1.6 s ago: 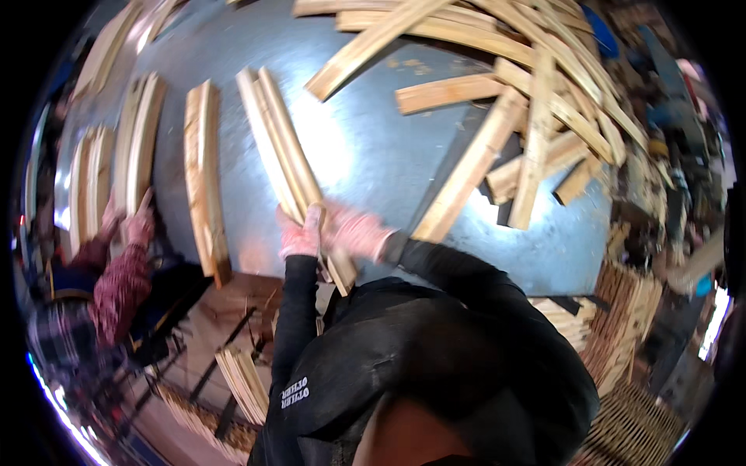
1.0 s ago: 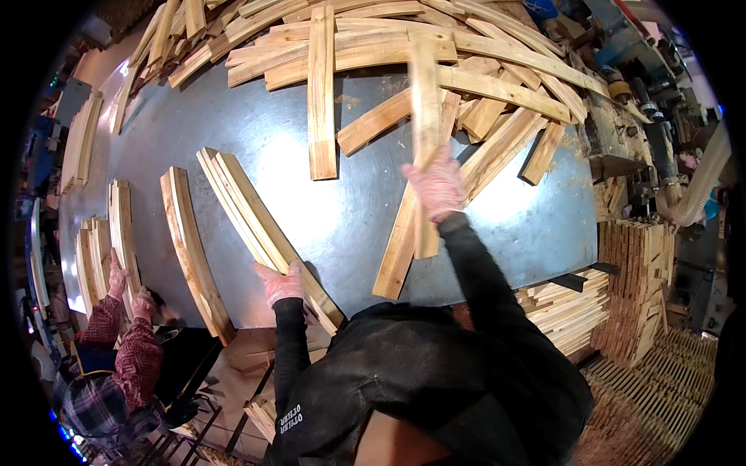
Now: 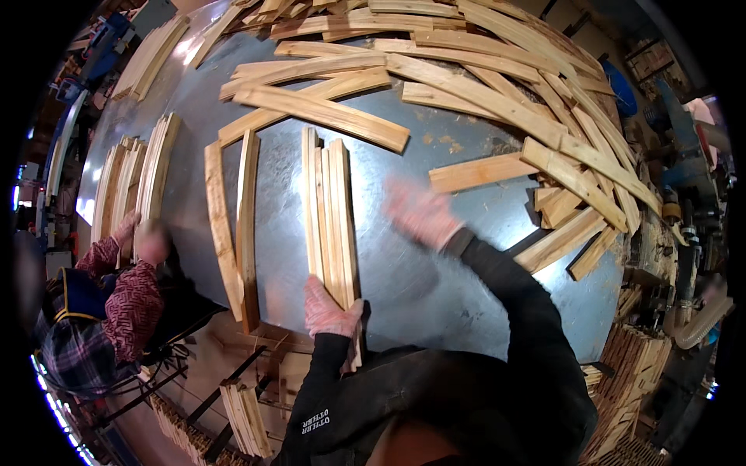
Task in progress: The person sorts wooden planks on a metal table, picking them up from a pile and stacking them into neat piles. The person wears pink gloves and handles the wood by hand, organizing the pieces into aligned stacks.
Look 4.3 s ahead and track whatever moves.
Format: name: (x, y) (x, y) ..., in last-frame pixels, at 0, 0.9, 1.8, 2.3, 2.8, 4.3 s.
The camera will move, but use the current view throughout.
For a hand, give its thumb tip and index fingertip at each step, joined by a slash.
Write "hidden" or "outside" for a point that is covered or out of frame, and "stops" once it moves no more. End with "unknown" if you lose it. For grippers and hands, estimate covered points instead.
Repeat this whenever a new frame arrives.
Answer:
bundle of aligned wooden planks: (329, 221) (329, 222) (326, 230) (333, 236) (335, 244) (335, 244)
long pale wooden plank: (478, 96) (515, 186) (386, 209) (361, 226) (344, 227) hidden
reddish wooden plank: (487, 171) (487, 171) (476, 231) (442, 238) (388, 228) (280, 231)
golden wooden plank: hidden hidden hidden hidden (492, 112) (453, 206)
left hand: (359, 304)/(308, 278) (352, 293)/(306, 266) (378, 275)/(353, 242) (377, 280)/(357, 253) (383, 286)/(389, 285) (414, 313)/(388, 275)
right hand: (390, 204)/(397, 176) (404, 250)/(423, 235) (452, 235)/(495, 213) (457, 238)/(429, 211) (548, 169)/(566, 132) (455, 230)/(464, 227)

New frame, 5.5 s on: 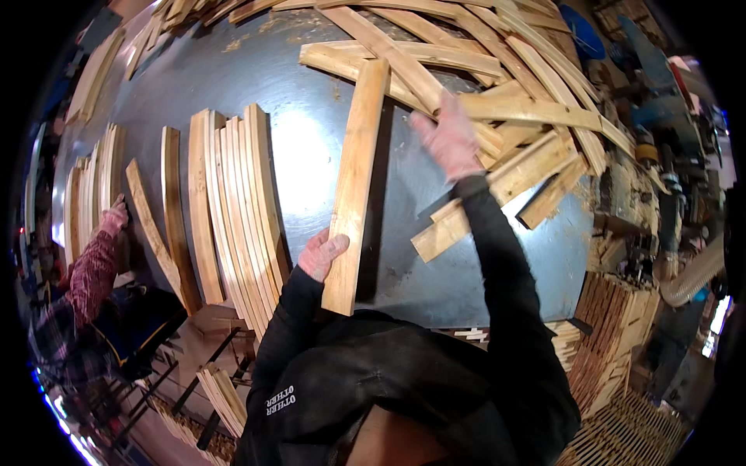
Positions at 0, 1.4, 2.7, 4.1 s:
golden wooden plank: (356, 186) (274, 197) hidden hidden
light wooden plank: (402, 68) (345, 112) (282, 187) hidden
pale wooden plank: hidden (399, 81) (399, 81) (279, 181)
tan wooden plank: hidden hidden (378, 59) (331, 185)
left hand: (342, 239)/(351, 232) (361, 221)/(340, 200) (306, 260)/(281, 229) (294, 238)/(281, 232)
right hand: (404, 123)/(435, 93) (370, 158)/(375, 115) (341, 184)/(341, 144) (317, 158)/(328, 157)

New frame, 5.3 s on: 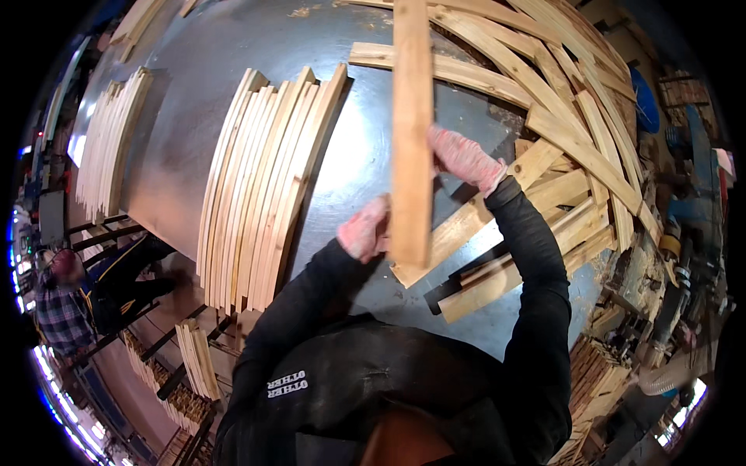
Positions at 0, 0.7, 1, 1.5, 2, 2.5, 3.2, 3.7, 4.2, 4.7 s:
bundle of aligned wooden planks: (259, 186) (256, 190) (226, 229) (226, 229) (252, 211) (258, 215) (258, 216) (258, 216) (275, 190) (215, 110)
tan wooden plank: (411, 128) (305, 174) (277, 213) hidden hidden hidden hidden hidden hidden hidden
broad pale wooden plank: hidden (465, 28) (537, 138) (383, 127) (331, 186) (321, 208) hidden hidden hidden hidden
brownish wooden plank: hidden hidden (328, 288) (316, 268) (356, 211) (304, 230) (304, 230) hidden hidden hidden
yellowish knotty wooden plank: hidden hidden hidden hidden hidden (280, 199) (252, 219) (175, 200) (163, 182) (163, 182)
left hand: (385, 219)/(392, 205) (295, 263)/(267, 239) (345, 236)/(318, 185) (323, 158)/(343, 115) (324, 226)/(309, 207) (228, 299)/(240, 293) (246, 316)/(239, 315) (177, 258)/(161, 248) (226, 173)/(213, 154) (167, 106)/(186, 83)
right hand: (429, 148)/(426, 132) (419, 5)/outside outside outside (367, 143)/(392, 138) (316, 69)/(333, 45) (250, 66)/(262, 45) (287, 62)/(300, 64) (324, 163)/(354, 143) (299, 51)/(290, 46)

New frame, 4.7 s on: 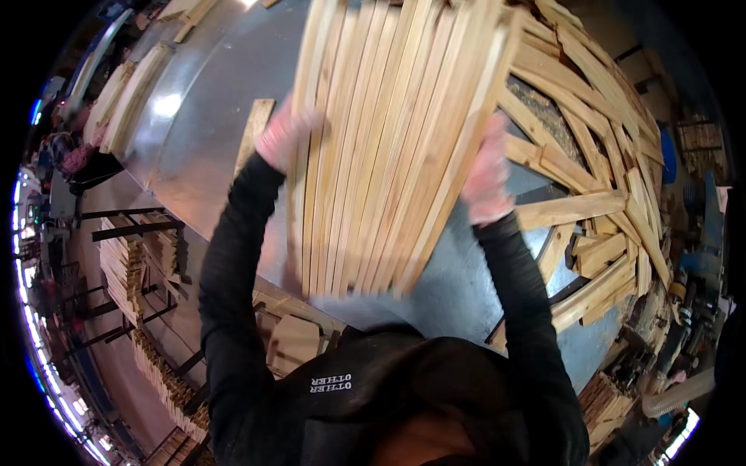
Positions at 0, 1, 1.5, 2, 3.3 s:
bundle of aligned wooden planks: (385, 140) (361, 185) (315, 188) (257, 162) (219, 185)
yellowish knotty wooden plank: (252, 137) (249, 172) (247, 168) (213, 158) (180, 224)
thin pale wooden plank: hidden hidden hidden (272, 178) (237, 106)
left hand: (309, 111)/(318, 89) (245, 205)/(222, 207) (249, 194)/(241, 191) (202, 179)/(201, 177) (169, 227)/(168, 218)
right hand: (492, 117)/(464, 99) (389, 204)/(423, 176) (329, 215)/(373, 177) (280, 210)/(301, 176) (295, 130)/(283, 100)

